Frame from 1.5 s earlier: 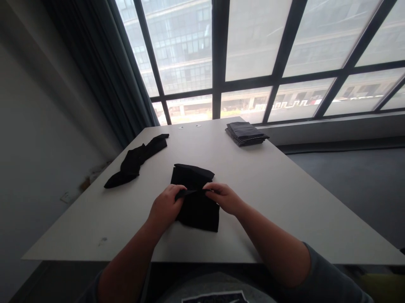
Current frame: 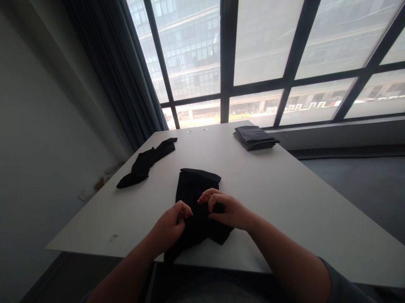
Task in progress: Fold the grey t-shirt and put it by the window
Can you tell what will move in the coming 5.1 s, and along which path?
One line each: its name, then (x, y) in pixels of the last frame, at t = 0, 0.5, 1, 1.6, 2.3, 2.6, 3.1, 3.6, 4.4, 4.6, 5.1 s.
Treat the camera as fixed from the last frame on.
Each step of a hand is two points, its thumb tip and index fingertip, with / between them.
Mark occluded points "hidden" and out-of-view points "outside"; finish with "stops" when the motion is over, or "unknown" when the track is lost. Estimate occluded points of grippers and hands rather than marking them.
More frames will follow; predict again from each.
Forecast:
black garment: (197, 210) (197, 223) (172, 114) (150, 158) stops
dark blue-grey garment with white trim: (255, 135) (255, 135) (255, 135) (255, 135) (255, 135) (253, 134) (234, 129) (213, 178) (216, 211) (215, 210) (213, 205)
left hand: (187, 223)/(191, 218) (190, 248)/(195, 250) (139, 51)/(129, 70) (145, 177)/(145, 175) (164, 188)/(158, 182) (187, 187)/(185, 178) (206, 190)/(206, 179) (198, 186)/(199, 178) (201, 193)/(201, 188) (198, 205)/(200, 201) (188, 179)/(181, 185)
right hand: (209, 217)/(215, 215) (212, 193)/(215, 196) (215, 183)/(220, 192) (214, 191)/(218, 196) (248, 149)/(249, 145) (246, 145)/(248, 141) (243, 128)/(241, 117) (226, 173)/(223, 170) (221, 191)/(217, 185) (224, 199)/(220, 194) (230, 179)/(229, 181)

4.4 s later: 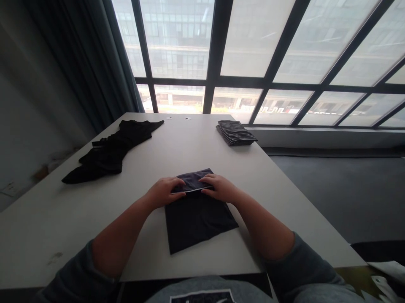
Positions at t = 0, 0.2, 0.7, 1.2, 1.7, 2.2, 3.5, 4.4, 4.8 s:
dark blue-grey garment with white trim: (197, 210) (196, 209) (195, 205) (196, 205) (197, 204) (196, 212) hidden (114, 142) (114, 142)
left hand: (181, 191)/(182, 185) (177, 204)/(179, 199) (168, 175)/(159, 183) (177, 181)/(175, 175) (170, 174)/(169, 166) (189, 197)/(189, 188) unknown
right hand: (203, 188)/(200, 182) (206, 197)/(202, 191) (214, 177)/(214, 178) (207, 174)/(209, 166) (212, 170)/(209, 166) (200, 195)/(193, 197) (207, 180)/(204, 184) (233, 146)/(231, 141) (239, 134)/(237, 126)

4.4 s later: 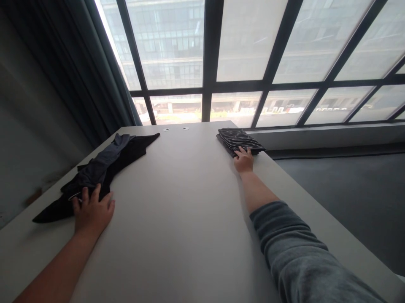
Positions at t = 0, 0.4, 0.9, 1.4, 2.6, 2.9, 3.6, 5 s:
black and white striped garment: (239, 141) (235, 142) (230, 183) (205, 237) (208, 263) (208, 262) (206, 258) (99, 98)
left hand: (115, 199)/(116, 192) (174, 204)/(175, 194) (187, 221)/(186, 195) (179, 215)/(185, 216) (172, 223)/(167, 225) (161, 214)/(158, 217) (176, 231)/(184, 225) (103, 163)/(101, 163)
right hand: (237, 158)/(236, 151) (244, 145)/(241, 136) (249, 151)/(247, 136) (229, 203)/(222, 196) (218, 227)/(220, 232) (229, 212)/(235, 222) (211, 218)/(216, 220) (232, 206)/(220, 210)

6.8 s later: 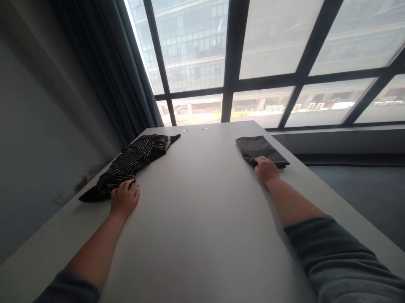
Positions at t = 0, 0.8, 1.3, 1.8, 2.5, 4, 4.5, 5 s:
grey t-shirt: (261, 151) (223, 188) (215, 223) (210, 240) (215, 252) (202, 140) (220, 247) outside
left hand: (136, 190)/(138, 185) (171, 207)/(171, 194) (204, 227)/(200, 205) (180, 205)/(179, 193) (200, 234)/(203, 235) (99, 71)/(105, 82) (211, 248)/(197, 168) unknown
right hand: (258, 165)/(254, 161) (235, 209)/(231, 191) unknown

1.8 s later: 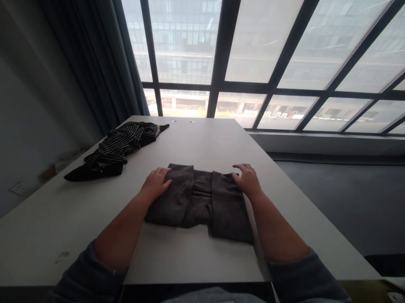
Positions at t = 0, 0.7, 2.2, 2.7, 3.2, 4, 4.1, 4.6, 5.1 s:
grey t-shirt: (199, 202) (205, 201) (200, 121) (218, 172) (209, 227) (131, 128) (127, 140) (121, 145) (121, 145)
left hand: (174, 179)/(172, 171) (194, 194)/(195, 196) (133, 53)/(128, 61) (215, 165)/(203, 132) (218, 233)/(238, 198) (105, 145)/(101, 136) (107, 164)/(107, 155) (110, 186)/(105, 180) (186, 195)/(183, 183)
right hand: (230, 172)/(231, 169) (203, 192)/(199, 180) (273, 45)/(271, 64) (218, 119)/(209, 137) (255, 204)/(243, 221) (255, 198)/(245, 201) (252, 199)/(244, 203) (231, 204)/(227, 197) (208, 195)/(204, 184)

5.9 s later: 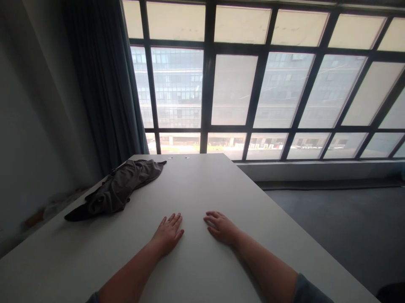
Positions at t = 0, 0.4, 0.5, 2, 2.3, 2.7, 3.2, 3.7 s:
grey t-shirt: (123, 183) (123, 183) (123, 183) (123, 183) (123, 183) (135, 179) (137, 176) (173, 223)
left hand: (182, 231)/(182, 217) (183, 233)/(184, 219) (183, 233)/(185, 219) (183, 215)/(182, 204) (132, 198)/(127, 185) (111, 182)/(109, 184) (121, 184)/(120, 184) (164, 196)/(164, 178)
right hand: (209, 229)/(203, 219) (208, 230)/(202, 219) (206, 231)/(201, 218) (202, 223)/(197, 213) (203, 221)/(198, 212) (204, 221)/(198, 214) (204, 219)/(198, 216) (178, 193)/(172, 188)

